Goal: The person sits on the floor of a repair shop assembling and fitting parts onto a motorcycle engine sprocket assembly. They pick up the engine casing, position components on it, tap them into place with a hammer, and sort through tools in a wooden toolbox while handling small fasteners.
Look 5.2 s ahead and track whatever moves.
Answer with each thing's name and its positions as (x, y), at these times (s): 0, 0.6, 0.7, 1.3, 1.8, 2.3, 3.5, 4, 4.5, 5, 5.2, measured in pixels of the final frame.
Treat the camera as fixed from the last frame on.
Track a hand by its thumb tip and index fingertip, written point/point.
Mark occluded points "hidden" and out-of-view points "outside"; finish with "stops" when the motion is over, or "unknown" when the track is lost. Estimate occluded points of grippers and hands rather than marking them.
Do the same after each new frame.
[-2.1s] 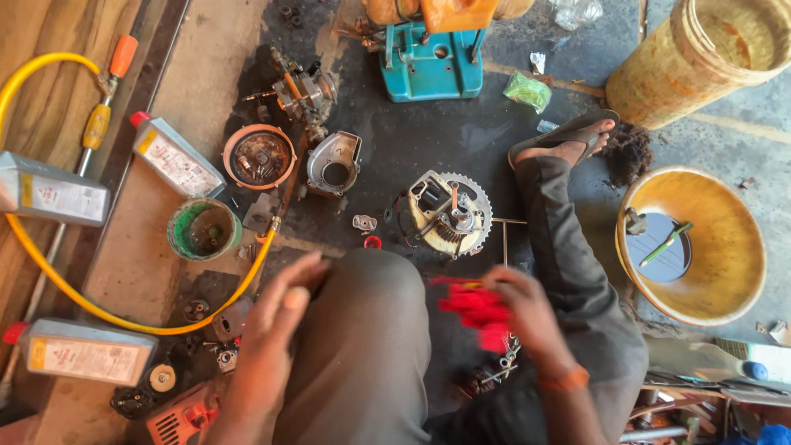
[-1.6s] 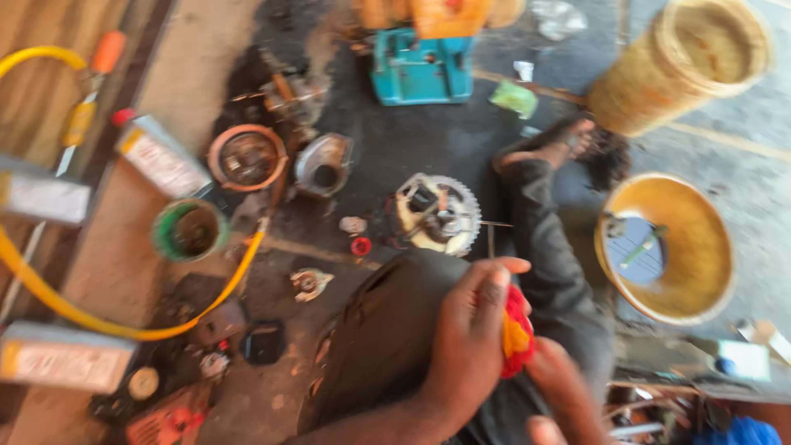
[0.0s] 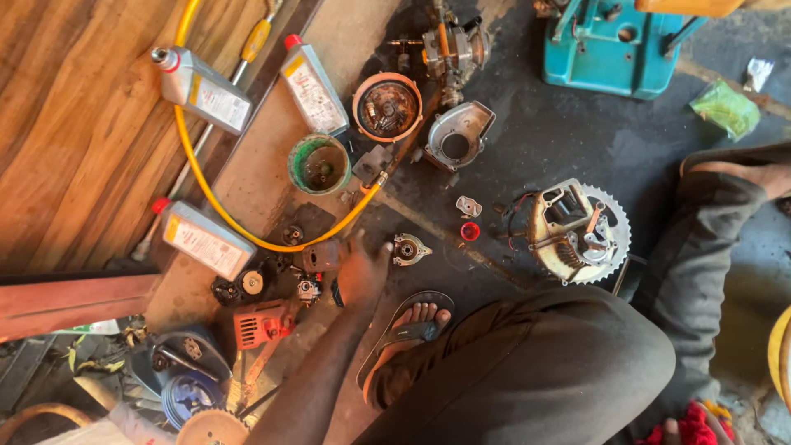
red cleaning rag: (690, 428) outside (667, 400) (691, 415) (723, 435) (544, 362) (553, 349) stops
small metal crankcase cover with bearing: (409, 250) (404, 249) (391, 254) outside outside hidden (655, 247) (655, 243) (638, 241) (611, 240) (596, 232)
engine casing with ignition coil: (572, 230) (572, 230) (572, 230) (572, 230) (572, 230) (572, 230) (572, 230) (572, 230) (578, 216) (581, 216) (575, 209)
left hand: (397, 242)/(365, 219) (413, 245)/(408, 226) (383, 244)/(409, 231) (382, 298)/(452, 305) (625, 429)/(602, 391) outside (594, 226)/(599, 258) (600, 236)/(603, 255) (604, 237)/(589, 233) (584, 187)/(572, 187) (578, 190)/(575, 184)
right hand: (704, 419)/(696, 412) (691, 409)/(684, 398) (665, 388)/(658, 375) (571, 330)/(563, 327) outside (576, 407)/(575, 381) (609, 276)/(652, 219) (610, 273)/(644, 217) (607, 272)/(637, 219) (596, 257)/(667, 219) (584, 254)/(638, 203)

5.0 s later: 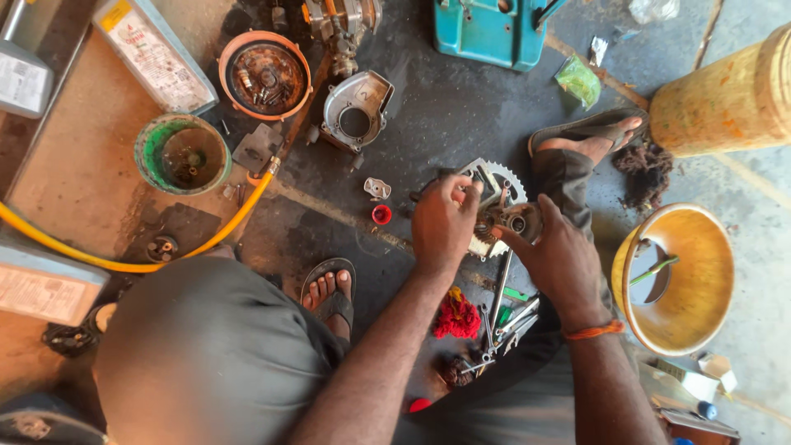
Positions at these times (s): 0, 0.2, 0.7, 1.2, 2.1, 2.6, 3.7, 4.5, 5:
small metal crankcase cover with bearing: (514, 224) (506, 220) (499, 217) (498, 217) (513, 216) (508, 211) (493, 217) (474, 221) (504, 223)
left hand: (489, 175)/(475, 174) (484, 178)/(479, 171) (469, 194)/(485, 183) (466, 194)/(484, 183) (526, 197)/(508, 194) (524, 196)/(514, 189) (474, 197)/(484, 185) (469, 197)/(493, 180) (515, 206)/(491, 205)
right hand: (499, 237)/(549, 196) (491, 237)/(529, 184) (491, 237)/(526, 191) (494, 237)/(527, 191) (551, 199)/(568, 160) (538, 147)/(561, 131) (489, 241)/(527, 192) (491, 134)/(535, 97) (603, 179)/(573, 169)

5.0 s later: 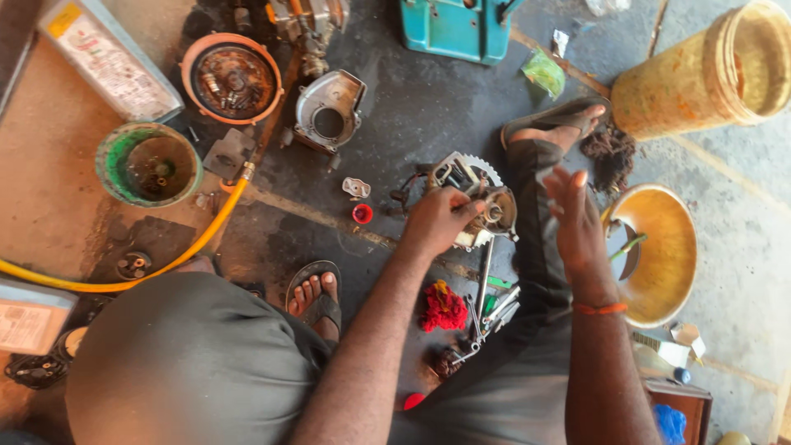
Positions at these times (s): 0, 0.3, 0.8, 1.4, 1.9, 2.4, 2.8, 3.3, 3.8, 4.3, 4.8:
small metal crankcase cover with bearing: (493, 213) (499, 213) (503, 214) (508, 226) (502, 222) (498, 216) (499, 215) (502, 217) stops
engine casing with ignition coil: (461, 189) (466, 189) (476, 195) (478, 204) (469, 202) (463, 196) (466, 195) (470, 195) (475, 192) (472, 193) (471, 197)
metal T-handle socket wrench: (483, 277) (483, 277) (495, 259) (532, 255) (590, 273) (558, 273) (529, 273) (594, 296) (561, 280) (555, 244) (568, 249)
left hand: (502, 196)/(479, 196) (503, 206)/(479, 191) (490, 198)/(475, 193) (523, 256)/(499, 193) (533, 260)/(474, 197) (534, 240)/(479, 192) (534, 237)/(481, 191) (522, 221)/(482, 191) stops
right hand: (584, 165)/(554, 157) (578, 181)/(556, 199) (493, 269)/(498, 269) (545, 258)/(520, 258) (593, 350)/(590, 324) (566, 343)/(572, 319) (548, 344)/(555, 323) (589, 362)/(592, 339) (570, 349)/(572, 328) (565, 315)/(571, 299) (574, 318)/(573, 298)

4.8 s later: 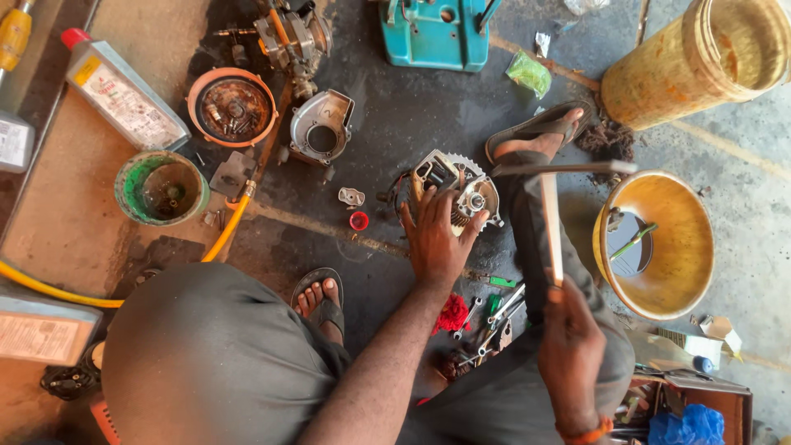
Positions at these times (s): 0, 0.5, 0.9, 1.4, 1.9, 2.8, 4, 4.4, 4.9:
engine casing with ignition coil: (441, 183) (440, 185) (437, 184) (440, 184) (444, 185) (444, 184) (447, 187) (451, 191) (457, 197)
metal T-handle socket wrench: (552, 231) (582, 229) (522, 254) (518, 262) (592, 285) (542, 229) (536, 233) (464, 296) (435, 303)
left hand: (493, 204)/(454, 180) (493, 205)/(455, 181) (493, 206)/(455, 182) (491, 206)/(454, 182) (483, 202)/(458, 184) (486, 200)/(459, 181) (491, 208)/(458, 185) (496, 210)/(463, 186) (442, 168)/(415, 158)
right hand: (557, 295)/(557, 276) (575, 289)/(578, 268) (540, 321)/(545, 303) (532, 328)/(537, 307) (581, 346)/(588, 324) (552, 289)/(556, 274) (530, 255)/(521, 249) (457, 281)/(449, 280) (495, 215)/(529, 193)

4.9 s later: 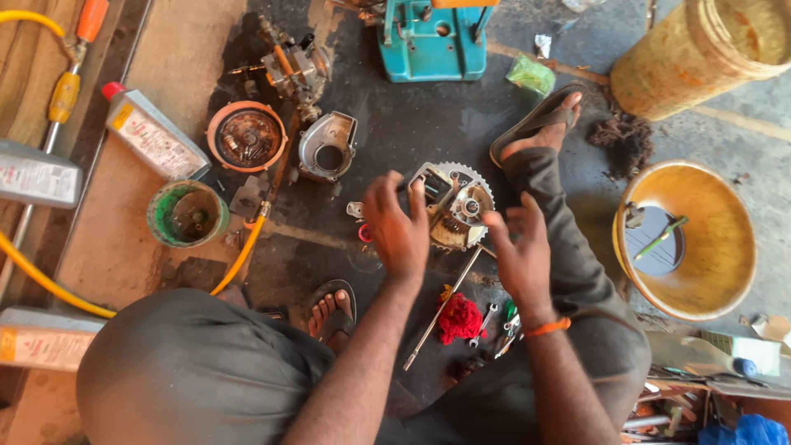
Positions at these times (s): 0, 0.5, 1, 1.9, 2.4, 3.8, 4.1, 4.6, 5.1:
small metal crankcase cover with bearing: (470, 206) (478, 211) (555, 249) hidden hidden hidden hidden hidden hidden
engine casing with ignition coil: (441, 204) (444, 199) (532, 226) outside (589, 363) (467, 218) (459, 195) (460, 190) (453, 240)
left hand: (423, 177)/(398, 170) (436, 175)/(416, 179) (530, 247)/(511, 233) outside/(598, 355) (589, 384)/(575, 346) (470, 212)/(468, 216) (458, 186)/(433, 201) (453, 181)/(435, 190) (450, 227)/(430, 234)
right hand: (483, 219)/(520, 195) (464, 227)/(499, 189) (523, 275)/(573, 235) outside/(593, 384) (587, 368)/(547, 341) (493, 214)/(480, 218) (484, 182)/(480, 176) (474, 225)/(460, 226) (460, 275)/(442, 276)

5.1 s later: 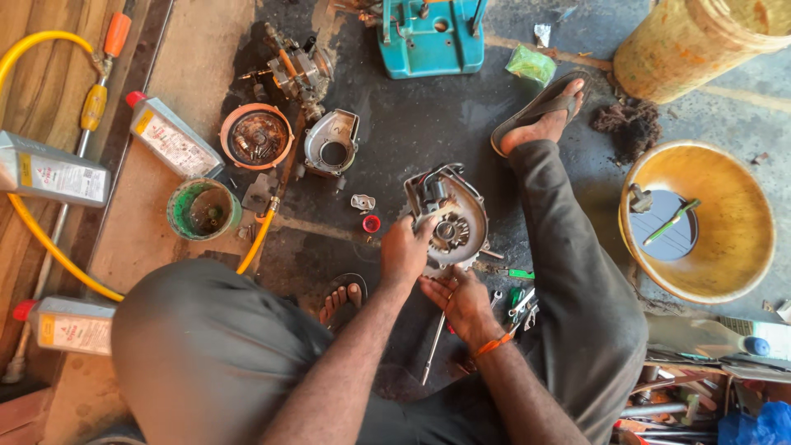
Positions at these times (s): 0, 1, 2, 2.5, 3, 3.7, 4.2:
engine casing with ignition coil: (446, 219) (410, 224) (406, 231) (404, 235) (421, 236) (447, 237) (459, 238)
left hand: (442, 205)/(425, 215) (400, 233)/(398, 217) unknown
right hand: (456, 255)/(439, 256) (537, 354)/(560, 342) outside outside outside (667, 125)/(655, 118) (622, 314)/(614, 298)

